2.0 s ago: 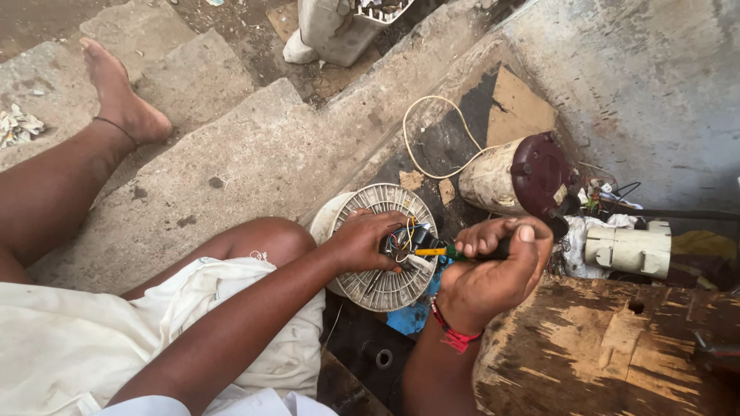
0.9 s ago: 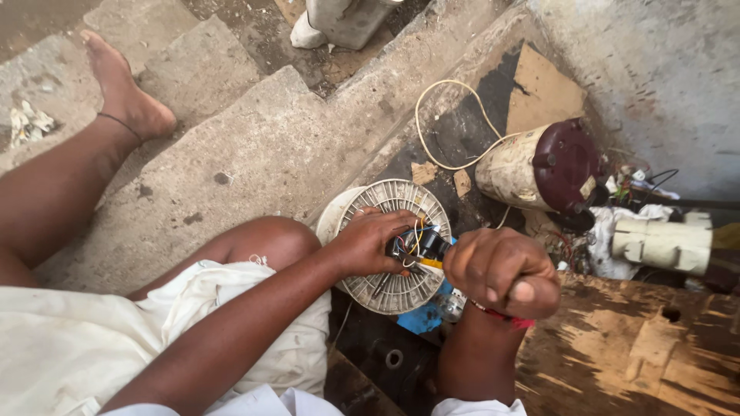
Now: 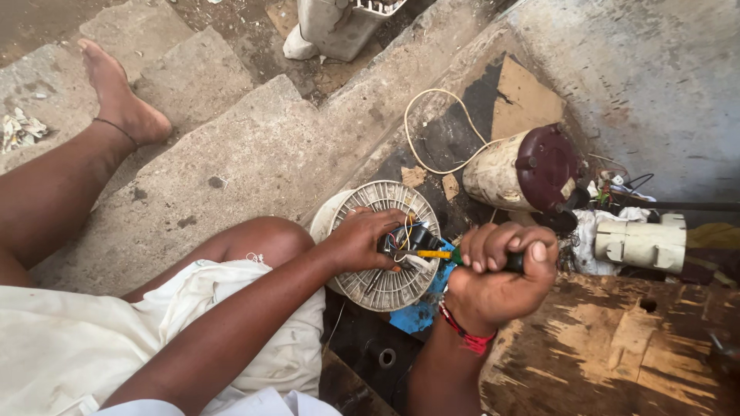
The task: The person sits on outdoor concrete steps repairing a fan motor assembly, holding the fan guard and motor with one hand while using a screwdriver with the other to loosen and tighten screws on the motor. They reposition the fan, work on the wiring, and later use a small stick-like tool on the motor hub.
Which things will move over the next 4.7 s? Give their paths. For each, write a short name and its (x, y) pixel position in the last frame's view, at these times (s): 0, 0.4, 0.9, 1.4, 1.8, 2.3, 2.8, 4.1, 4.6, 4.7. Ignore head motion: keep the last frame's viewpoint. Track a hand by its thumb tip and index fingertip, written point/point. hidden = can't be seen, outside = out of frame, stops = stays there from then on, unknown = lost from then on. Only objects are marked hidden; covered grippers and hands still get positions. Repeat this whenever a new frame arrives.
green-handled screwdriver with yellow shaft: (453, 255) (441, 252) (450, 234) (448, 241) (434, 248) (451, 228) (452, 241) hidden hidden hidden
left hand: (396, 276)/(410, 221) (399, 284)/(416, 227) (400, 262)/(412, 212) (395, 268)/(407, 217) (398, 276)/(410, 222) (400, 262)/(414, 206) (395, 270)/(410, 218) (312, 208)/(313, 187) (41, 25)/(70, 35) (48, 33)/(78, 45)
right hand: (544, 245)/(522, 247) (531, 245)/(509, 257) (526, 221)/(497, 216) (535, 222)/(506, 226) (523, 243)/(503, 256) (517, 204)/(494, 207) (530, 214)/(509, 221) (412, 173)/(412, 169) unknown

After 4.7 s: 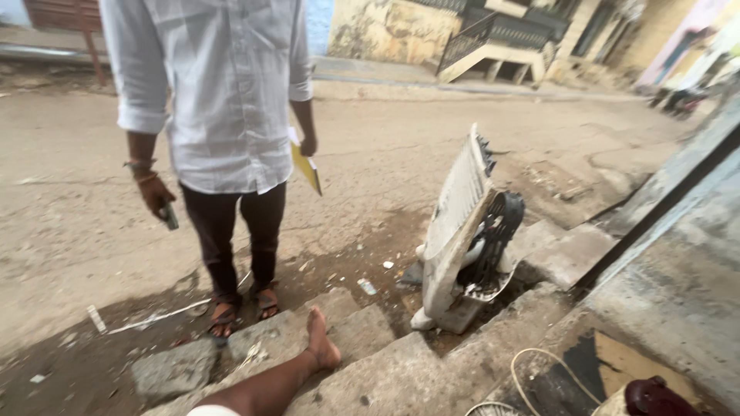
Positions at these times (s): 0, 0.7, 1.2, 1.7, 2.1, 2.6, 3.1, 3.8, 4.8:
left hand: (313, 297)/(314, 305) outside outside outside outside outside outside outside outside

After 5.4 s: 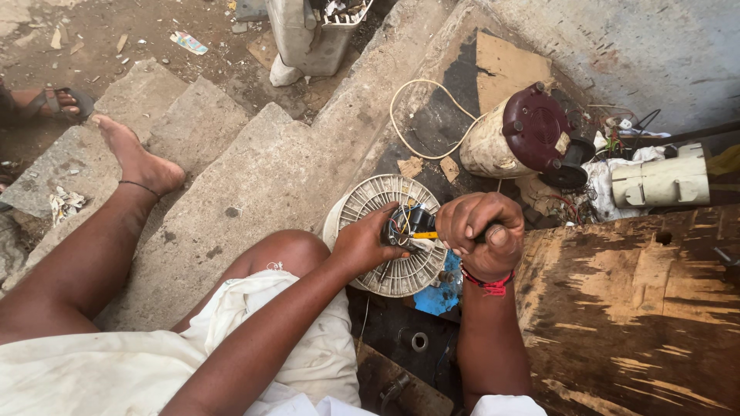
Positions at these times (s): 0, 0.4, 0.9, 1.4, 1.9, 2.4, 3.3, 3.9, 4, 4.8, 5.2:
green-handled screwdriver with yellow shaft: (435, 235) (429, 235) (426, 219) (422, 233) (425, 223) (428, 213) (413, 216) (415, 215) (414, 218) (416, 222) (410, 222)
left hand: (408, 260)/(395, 201) (407, 261)/(395, 202) (405, 255)/(395, 197) (405, 259)/(397, 199) (408, 264)/(399, 206) (407, 251)/(398, 193) (394, 262)/(388, 203) (398, 246)/(389, 189) (398, 247)/(389, 189) (395, 253)/(387, 194) (400, 262)/(393, 202)
right hand: (501, 235)/(474, 235) (489, 231)/(465, 235) (448, 189)/(436, 191) (463, 201)/(459, 195) (433, 215)/(420, 222) (457, 186)/(445, 182) (446, 171)/(432, 176) (441, 173)/(436, 167) (439, 180)/(432, 174) (444, 183)/(438, 180) (439, 187)/(427, 189)

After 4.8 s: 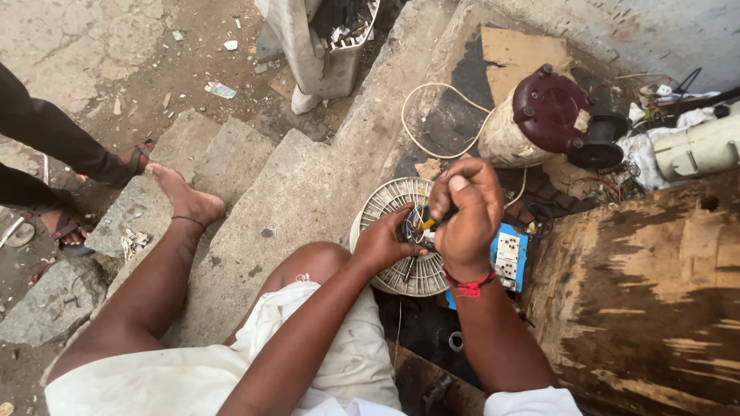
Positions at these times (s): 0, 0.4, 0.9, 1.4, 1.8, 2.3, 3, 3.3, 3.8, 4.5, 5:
green-handled screwdriver with yellow shaft: (432, 222) (425, 222) (433, 208) (434, 218) (437, 226) (440, 208) (437, 215) (453, 215) (451, 217) (431, 229) (444, 211)
right hand: (455, 180)/(448, 177) (448, 184)/(437, 187) (461, 168)/(450, 165) (469, 179)/(459, 177) (491, 192)/(473, 201) (480, 160)/(466, 171) (478, 148)/(462, 166) (517, 159)/(494, 173) (523, 166)/(500, 183) (484, 189)/(471, 211) (489, 158)/(474, 178)

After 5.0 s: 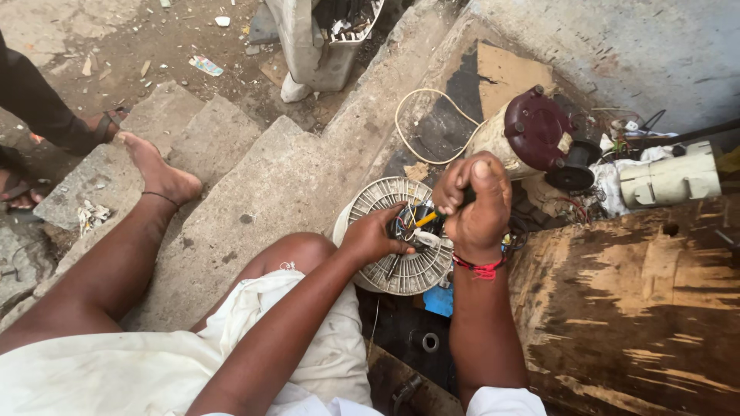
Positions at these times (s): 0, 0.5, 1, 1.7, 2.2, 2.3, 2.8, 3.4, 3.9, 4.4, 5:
green-handled screwdriver with yellow shaft: (435, 215) (440, 212) (429, 226) (438, 214) (423, 232) (419, 232) (434, 223) (448, 230) (429, 226) (444, 212) (434, 225)
left hand: (413, 256)/(405, 199) (412, 256)/(402, 198) (408, 263)/(399, 206) (411, 258)/(403, 201) (415, 273)/(407, 213) (415, 274)/(406, 214) (414, 266)/(407, 207) (414, 268)/(405, 209) (415, 279)/(408, 217) (415, 265)/(408, 206) (418, 279)/(410, 217)
right hand: (484, 168)/(466, 186) (492, 167)/(473, 184) (477, 195)/(462, 211) (478, 174)/(466, 179) (457, 196)/(445, 201) (455, 200)/(442, 207) (480, 196)/(466, 198) (504, 203)/(495, 199) (485, 197)/(471, 203) (496, 176)/(479, 188) (493, 180)/(479, 200)

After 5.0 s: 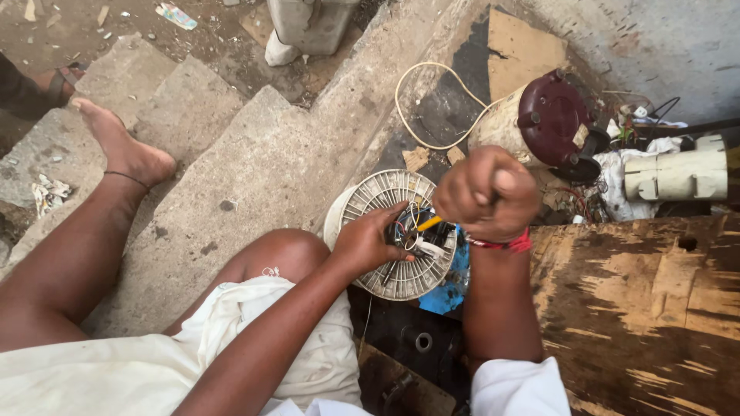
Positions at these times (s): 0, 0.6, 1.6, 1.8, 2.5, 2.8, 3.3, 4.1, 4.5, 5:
green-handled screwdriver with yellow shaft: (437, 220) (459, 221) (460, 219) (460, 219) (449, 229) (455, 216) (450, 201) (461, 212) (461, 211) (444, 201)
left hand: (410, 265)/(405, 199) (405, 246)/(400, 184) (407, 245)/(400, 184) (407, 245)/(400, 184) (404, 246)/(398, 185) (403, 253)/(398, 191) (405, 248)/(399, 188) (407, 243)/(400, 184) (408, 250)/(400, 191) (410, 240)/(400, 181)
right hand: (506, 174)/(489, 194) (528, 196)/(508, 198) (535, 188)/(520, 192) (536, 189)/(521, 193) (517, 211)/(498, 213) (528, 174)/(507, 184) (522, 143)/(500, 158) (545, 175)/(526, 176) (544, 165)/(522, 172) (506, 149)/(485, 158)

